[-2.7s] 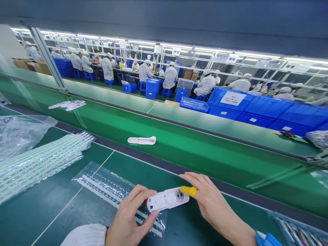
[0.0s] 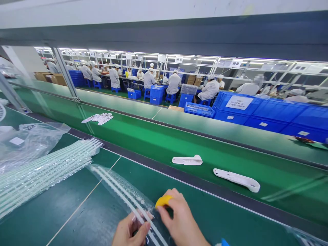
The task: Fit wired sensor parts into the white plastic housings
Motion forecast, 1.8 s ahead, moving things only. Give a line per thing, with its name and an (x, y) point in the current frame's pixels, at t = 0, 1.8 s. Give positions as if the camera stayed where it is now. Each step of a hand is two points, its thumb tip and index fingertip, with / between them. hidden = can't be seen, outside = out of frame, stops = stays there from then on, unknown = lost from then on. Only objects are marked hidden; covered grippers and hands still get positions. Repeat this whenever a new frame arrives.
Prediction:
white plastic housing: (187, 161) (175, 226)
clear plastic sheet with white strips: (128, 200) (124, 191)
left hand: (150, 215)/(149, 216) (168, 242)/(169, 221)
right hand: (164, 199)/(160, 205) (199, 217)/(188, 218)

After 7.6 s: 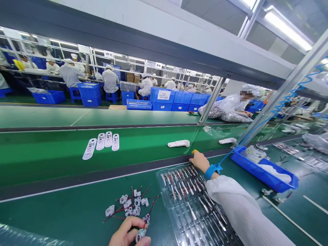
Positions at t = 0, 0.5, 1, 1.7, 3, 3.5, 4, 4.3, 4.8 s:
small white sensor holder with wires: hidden hidden (151, 220) (157, 220) (163, 234) (166, 236) (164, 241) (162, 242) (151, 225)
thin wired sensor part: hidden hidden (207, 208) (163, 234) (170, 239) hidden hidden hidden (165, 225)
right hand: (188, 154)/(189, 151) (185, 185)/(187, 186) (198, 201)/(202, 205) (160, 229)/(163, 240) outside/(159, 235) outside/(154, 235) outside/(155, 241) (157, 243)/(151, 237) (157, 226)/(160, 224)

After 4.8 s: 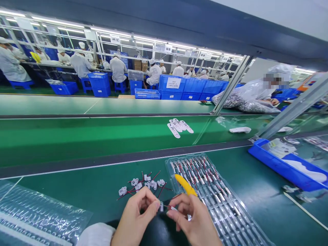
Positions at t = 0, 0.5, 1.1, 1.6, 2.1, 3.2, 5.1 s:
small white sensor holder with wires: (161, 207) (155, 215) (153, 196) (154, 191) (157, 199) (166, 206) hidden
thin wired sensor part: (174, 208) (185, 208) (189, 207) (189, 208) hidden hidden hidden
left hand: (163, 200)/(158, 210) (149, 222)/(156, 213) (162, 196)/(161, 192) (160, 190)/(160, 202) (160, 190)/(168, 210) (158, 201)/(165, 203) (156, 203)/(157, 185)
right hand: (167, 208)/(169, 206) (175, 196)/(176, 201) (179, 198)/(178, 202) (180, 199)/(178, 203) unknown

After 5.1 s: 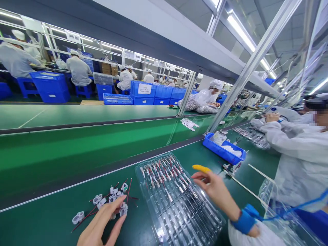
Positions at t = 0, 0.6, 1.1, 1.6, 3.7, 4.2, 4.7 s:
small white sensor holder with wires: (124, 208) (117, 208) (126, 207) (128, 209) (222, 173) hidden hidden
thin wired sensor part: hidden hidden (153, 218) (144, 228) hidden hidden hidden
small white sensor holder with wires: hidden hidden hidden hidden (113, 207) (117, 209) (125, 212)
left hand: (123, 217)/(124, 197) (123, 209)/(123, 201) (125, 203)/(125, 201) (126, 207)/(129, 200) unknown
right hand: (195, 177)/(192, 175) (180, 184)/(176, 184) (157, 219)/(159, 218) (144, 233)/(146, 230) (226, 168)/(222, 167) (199, 184)/(198, 182) (189, 181)/(187, 184)

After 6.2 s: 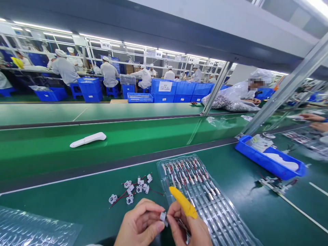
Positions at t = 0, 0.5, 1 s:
left hand: (163, 222)/(163, 211) (163, 214)/(165, 207) (164, 215)/(166, 210)
right hand: (171, 214)/(167, 217) (173, 213)/(168, 216) (174, 222)/(162, 218)

